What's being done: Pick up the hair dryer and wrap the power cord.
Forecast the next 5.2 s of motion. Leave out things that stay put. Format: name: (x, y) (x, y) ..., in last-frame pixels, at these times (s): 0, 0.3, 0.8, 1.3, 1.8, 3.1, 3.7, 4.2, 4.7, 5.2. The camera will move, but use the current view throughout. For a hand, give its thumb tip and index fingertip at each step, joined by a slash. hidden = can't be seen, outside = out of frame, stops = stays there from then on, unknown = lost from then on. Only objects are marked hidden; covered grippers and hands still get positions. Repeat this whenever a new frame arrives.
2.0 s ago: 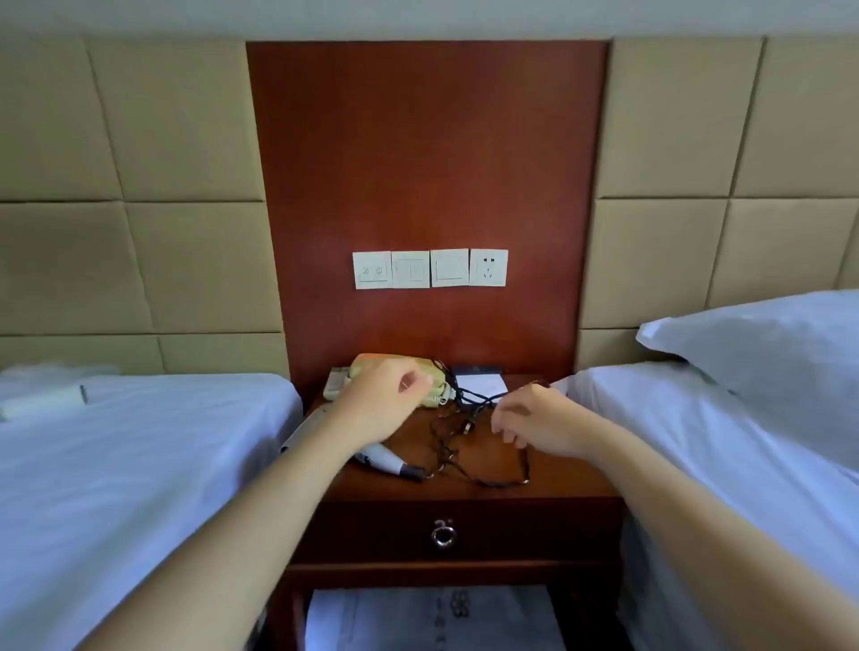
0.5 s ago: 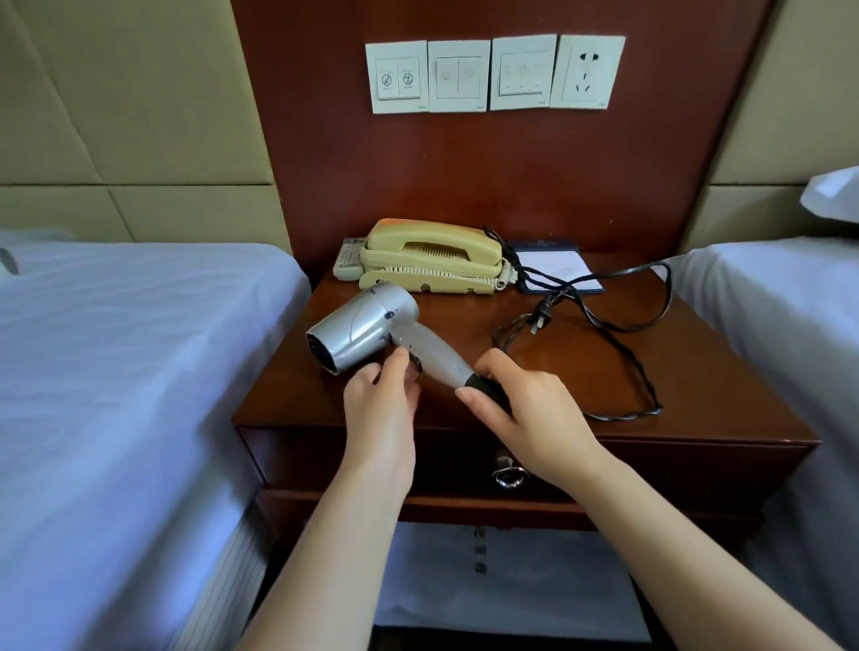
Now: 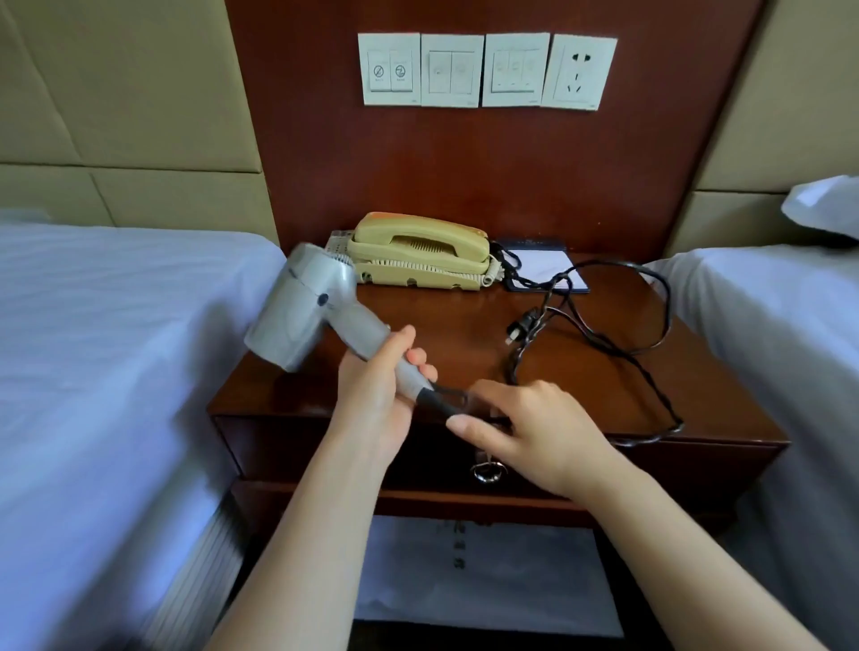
silver hair dryer with black cord: (329, 311) (363, 276) (349, 276) (294, 257) (469, 321) (523, 317) (441, 275) (427, 287) (478, 315) (467, 317)
left hand: (415, 335)/(401, 334) (430, 322)/(414, 322) (391, 314)/(385, 336) (339, 331)/(319, 329) (470, 377)/(455, 387) (486, 444)/(497, 446) (447, 368)/(439, 357) (419, 370)/(403, 336) (476, 358)/(451, 378) (445, 356)/(415, 354)
right hand: (455, 424)/(464, 409) (469, 425)/(492, 413) (503, 408)/(544, 415) (540, 375)/(583, 390) (553, 305)/(592, 325) (577, 344)/(578, 369) (551, 428)/(550, 439) (504, 367)/(538, 384) (484, 363)/(499, 374) (543, 376)/(533, 350)

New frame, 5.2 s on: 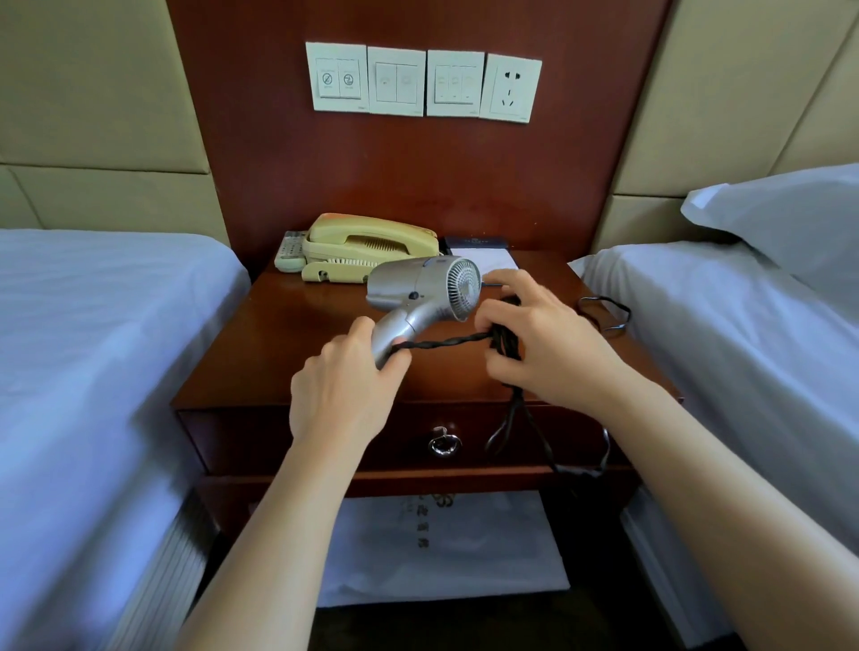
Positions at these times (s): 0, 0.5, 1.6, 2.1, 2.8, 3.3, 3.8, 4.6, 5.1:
silver hair dryer with black cord: (419, 302) (425, 319) (518, 381) (453, 269) (432, 259) (438, 264) (436, 270) (407, 269) (416, 270)
left hand: (401, 340)/(374, 341) (409, 354)/(384, 356) (446, 362)/(422, 400) (419, 319)/(454, 355) (410, 299)/(435, 318) (421, 306)/(442, 325) (418, 309)/(446, 325) (388, 302)/(418, 327) (401, 303)/(428, 329)
right hand: (486, 353)/(477, 331) (493, 357)/(493, 369) (547, 243)/(569, 280) (534, 310)/(536, 331) (536, 302)/(561, 342) (521, 324)/(513, 318) (481, 341)/(460, 329) (496, 309)/(503, 343) (559, 265)/(556, 288)

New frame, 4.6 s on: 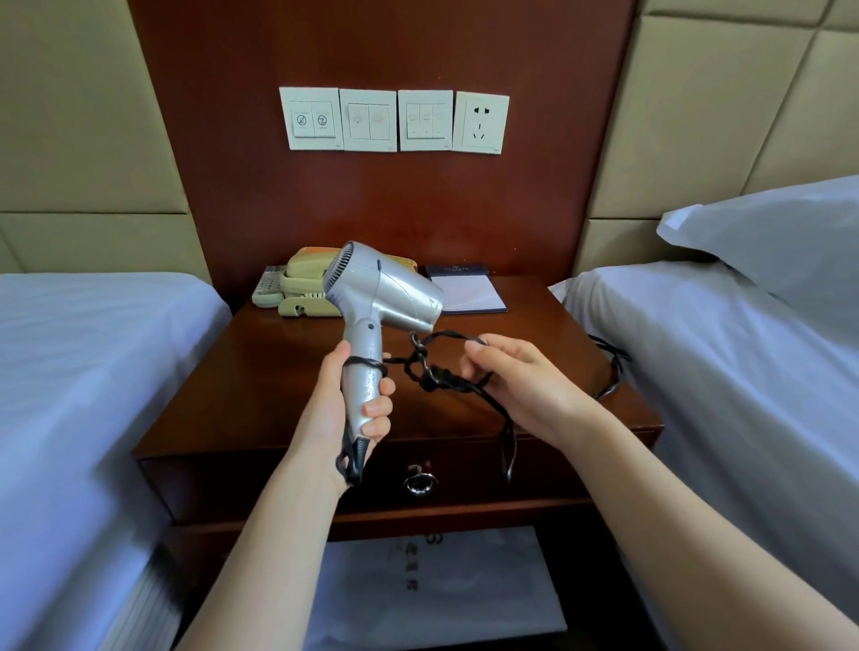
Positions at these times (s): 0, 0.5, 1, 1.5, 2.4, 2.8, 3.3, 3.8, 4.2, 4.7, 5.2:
silver hair dryer with black cord: (370, 306) (381, 306) (369, 321) (357, 303) (413, 301) (372, 292) (287, 292) (323, 296) (334, 284) (345, 315) (401, 411)
left hand: (354, 340)/(385, 364) (368, 339)/(396, 365) (352, 349)/(380, 376) (345, 335)/(374, 361) (404, 349)/(416, 369) (364, 339)/(381, 349) (288, 327)/(311, 337) (314, 334)/(347, 347) (319, 332)/(356, 343) (315, 354)/(316, 340) (380, 442)/(376, 420)
right hand: (462, 343)/(468, 379) (527, 296)/(522, 320) (447, 349)/(482, 390) (537, 305)/(534, 334) (401, 399)/(427, 402) (429, 444)/(450, 451) (533, 394)/(529, 389) (484, 356)/(467, 335) (386, 380)/(412, 411) (430, 325)/(475, 332) (340, 333)/(394, 342)

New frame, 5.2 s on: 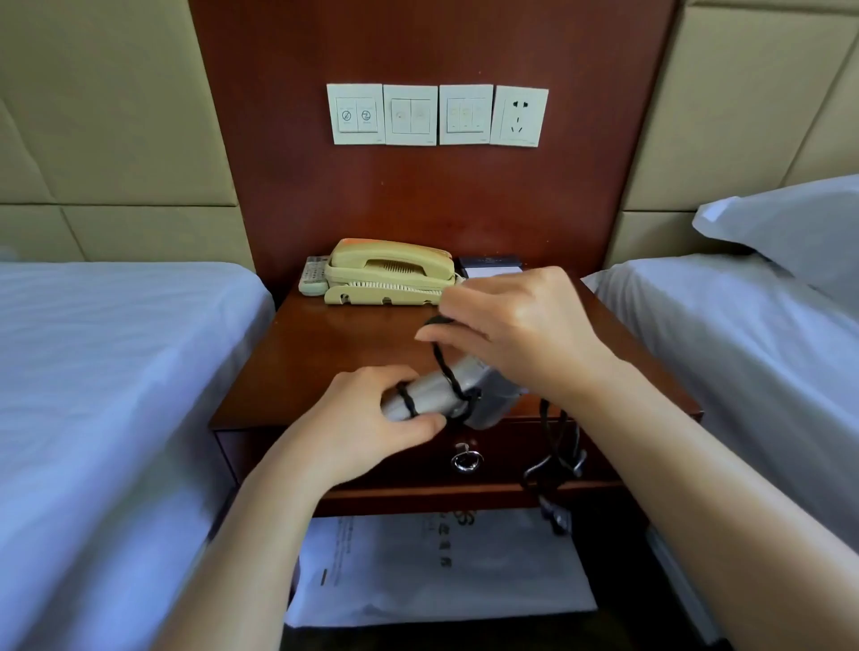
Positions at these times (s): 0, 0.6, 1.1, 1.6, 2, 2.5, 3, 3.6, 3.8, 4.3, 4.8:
silver hair dryer with black cord: (467, 387) (493, 441) (519, 445) (527, 394) (432, 282) (449, 306) (468, 317) (518, 382) (519, 378) (512, 357) (526, 371)
left hand: (444, 415)/(438, 396) (471, 487)/(433, 468) (475, 405)/(439, 455) (465, 377)/(477, 415) (402, 318)/(448, 337) (424, 313)/(443, 353) (453, 330)/(450, 369) (521, 381)/(511, 382) (505, 381)/(494, 403) (494, 363)/(519, 370) (503, 363)/(479, 378)
right hand: (418, 314)/(464, 323) (404, 347)/(450, 349) (426, 364)/(476, 360) (544, 340)/(563, 355) (536, 371)/(565, 401) (499, 383)/(551, 398) (469, 362)/(485, 376) (477, 344)/(517, 343) (483, 350)/(545, 347) (467, 350)/(504, 344) (531, 368)/(599, 368)

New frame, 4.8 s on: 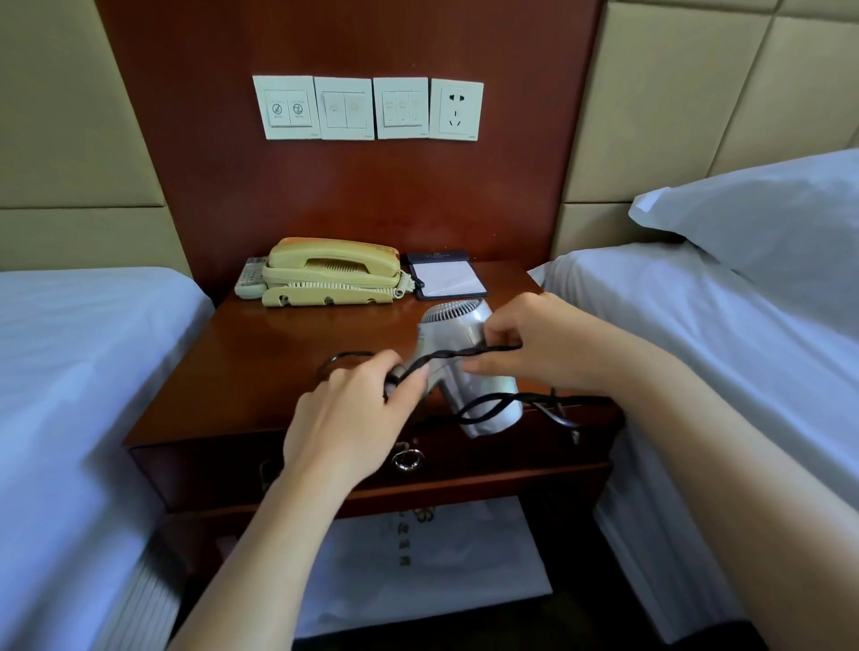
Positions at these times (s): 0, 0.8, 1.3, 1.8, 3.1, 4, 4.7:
silver hair dryer with black cord: (450, 366) (423, 383) (440, 349) (340, 306) (455, 422) (418, 413) (418, 352)
left hand: (423, 359)/(407, 375) (381, 362)/(378, 415) (369, 344)/(388, 398) (292, 323)/(356, 362) (424, 386)/(409, 427) (378, 383)/(351, 428) (366, 336)/(409, 414)
right hand: (453, 363)/(519, 359) (501, 301)/(507, 335) (501, 345)/(525, 374) (421, 416)/(468, 429) (447, 363)/(503, 367) (500, 339)/(547, 364) (485, 361)/(504, 368)

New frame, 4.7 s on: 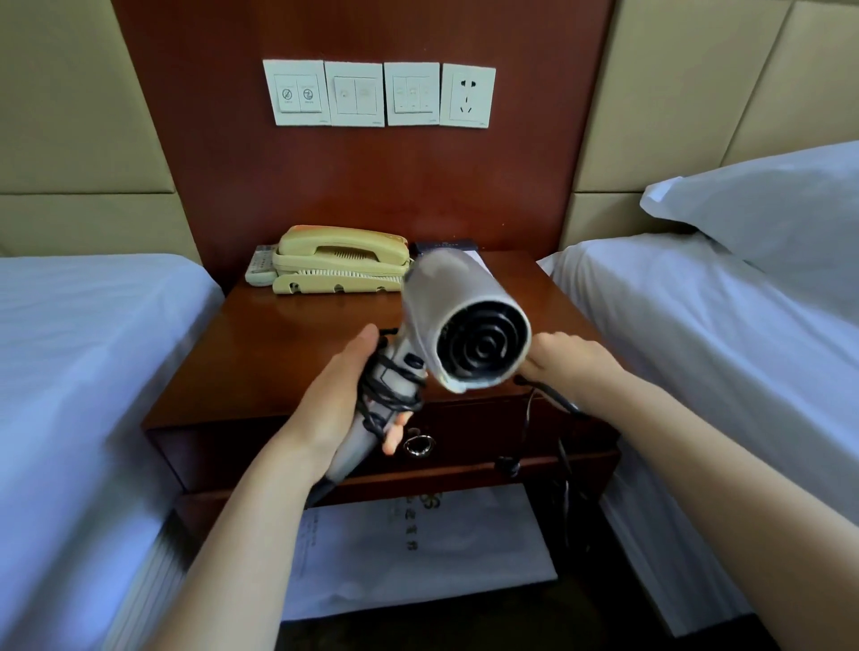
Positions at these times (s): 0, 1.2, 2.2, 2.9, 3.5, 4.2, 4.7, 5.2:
silver hair dryer with black cord: (432, 338) (473, 414) (415, 366) (367, 371) (428, 374) (338, 310) (454, 391) (516, 469)
left hand: (383, 321)/(423, 399) (467, 412)/(431, 397) (387, 359)/(363, 382) (335, 357)/(322, 396) (406, 355)/(419, 412) (309, 319)/(333, 348) (418, 349)/(426, 379) (482, 404)/(446, 450)
right hand: (498, 348)/(516, 356) (431, 373)/(454, 373) (467, 427)/(498, 440) (537, 317)/(571, 350) (545, 325)/(575, 357) (451, 403)/(479, 420) (443, 353)/(468, 373) (447, 366)/(487, 376)

